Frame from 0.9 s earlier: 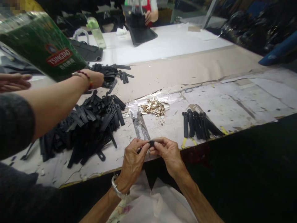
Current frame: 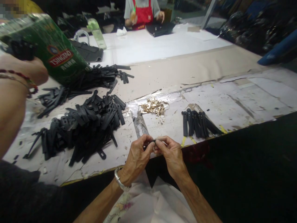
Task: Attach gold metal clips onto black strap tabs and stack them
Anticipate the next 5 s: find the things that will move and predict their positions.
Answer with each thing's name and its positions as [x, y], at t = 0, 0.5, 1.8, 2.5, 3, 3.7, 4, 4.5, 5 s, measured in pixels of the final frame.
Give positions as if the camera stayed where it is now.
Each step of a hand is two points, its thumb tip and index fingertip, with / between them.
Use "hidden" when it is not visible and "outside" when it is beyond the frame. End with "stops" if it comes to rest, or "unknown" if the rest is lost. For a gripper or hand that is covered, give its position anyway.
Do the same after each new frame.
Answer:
black strap tab: [149, 144] [152, 146] [155, 154] [158, 145] [201, 121] hidden hidden hidden hidden
black strap tab: hidden hidden hidden hidden hidden hidden hidden [134, 147] [137, 155]
gold metal clip: hidden hidden hidden hidden hidden hidden hidden [153, 106] [151, 142]
left hand: [153, 143]/[155, 145] [157, 144]/[156, 147] [159, 156]/[159, 161] [159, 148]/[158, 153] [168, 135]/[167, 128] [122, 109]/[118, 108] [122, 107]/[122, 108] [134, 139]/[139, 137] [137, 145]/[141, 145]
right hand: [156, 140]/[156, 142] [158, 144]/[157, 145] [159, 145]/[161, 150] [161, 140]/[161, 147] [199, 113]/[202, 119] [155, 106]/[155, 107] [150, 104]/[148, 103] [153, 107]/[153, 110] [150, 143]/[151, 138]

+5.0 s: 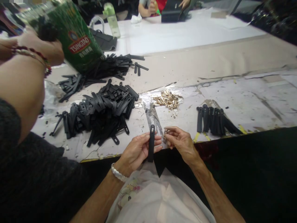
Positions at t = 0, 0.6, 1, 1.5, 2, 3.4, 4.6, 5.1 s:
black strap tab: [151, 144] [159, 139] [156, 139] [155, 138] [159, 136] [165, 150] [151, 182] [161, 163]
left hand: [152, 134]/[156, 135] [162, 138]/[162, 138] [159, 138]/[161, 135] [158, 138]/[160, 134] [163, 135]/[161, 139] [169, 148]/[167, 153] [151, 162]/[156, 160] [167, 167]/[167, 160]
right hand: [165, 134]/[165, 130] [166, 133]/[164, 134] [165, 133]/[162, 134] [164, 134]/[161, 134] [163, 134]/[160, 134] [167, 146]/[167, 147] [155, 158]/[156, 158] [166, 153]/[166, 155]

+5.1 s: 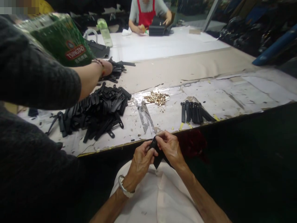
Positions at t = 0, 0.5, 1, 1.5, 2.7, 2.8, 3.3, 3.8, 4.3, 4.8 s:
black strap tab: [152, 146] [153, 147] [153, 140] [161, 130] hidden hidden hidden hidden hidden hidden
black strap tab: hidden hidden hidden hidden hidden hidden hidden hidden [142, 119] [146, 140]
gold metal clip: hidden hidden hidden hidden hidden hidden hidden [168, 90] [158, 117] [155, 124]
left hand: [157, 147]/[158, 143] [157, 146]/[158, 148] [155, 142]/[153, 146] [162, 130]/[160, 137] [128, 97]/[126, 95] [128, 97]/[126, 95] [128, 99]/[128, 98] [124, 85]/[125, 87] [148, 105]/[146, 107] [150, 128]/[154, 127]
right hand: [156, 137]/[156, 139] [156, 137]/[158, 139] [155, 134]/[154, 136] [164, 124]/[163, 128] [166, 93]/[165, 96] [165, 93]/[164, 95] [166, 95]/[165, 95] [171, 90]/[169, 92] [161, 113]/[159, 116] [156, 122]/[155, 125]

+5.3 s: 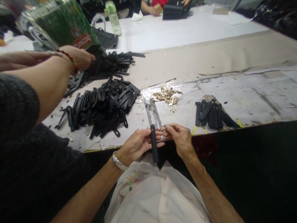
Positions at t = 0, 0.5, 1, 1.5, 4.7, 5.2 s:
black strap tab: [155, 144] [153, 144] [159, 137] [159, 134] [164, 138] [168, 134]
left hand: [154, 130]/[159, 131] [157, 131]/[160, 133] [162, 132]/[158, 132] [161, 130]/[160, 132] [170, 142]/[168, 140] [172, 135]/[169, 140]
right hand: [166, 125]/[164, 129] [167, 126]/[166, 129] [164, 128]/[162, 133] [163, 128]/[161, 134] [171, 127]/[170, 134] [173, 124]/[173, 134]

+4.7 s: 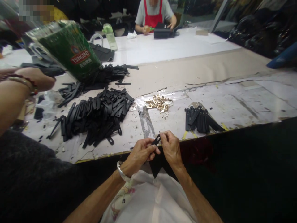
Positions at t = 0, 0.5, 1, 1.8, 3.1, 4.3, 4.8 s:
black strap tab: [155, 143] [159, 139] [163, 134] [163, 129] hidden hidden hidden
left hand: [160, 146]/[159, 145] [162, 140]/[160, 145] [165, 135]/[162, 141] [164, 130]/[162, 139] [133, 97]/[129, 97] [150, 131]/[154, 131] [146, 130]/[151, 129]
right hand: [161, 132]/[161, 139] [162, 130]/[164, 139] [167, 126]/[169, 136] [167, 123]/[167, 129] [151, 99]/[152, 101] [159, 115]/[160, 117] [160, 112]/[159, 111]

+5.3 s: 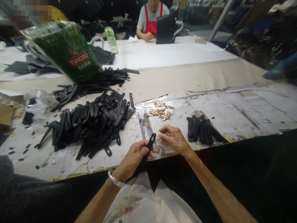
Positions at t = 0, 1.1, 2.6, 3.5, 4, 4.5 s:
black strap tab: [149, 146] [146, 133] [154, 142] [155, 144] [157, 145] [156, 148]
left hand: [154, 147]/[154, 148] [160, 140]/[154, 139] [154, 141]/[154, 144] [154, 144]/[158, 140] [160, 142]/[158, 147] [163, 149]/[160, 151]
right hand: [159, 135]/[160, 133] [160, 136]/[160, 134] [162, 139]/[160, 142] [160, 141]/[159, 143] [160, 141]/[159, 146] [161, 138]/[162, 144]

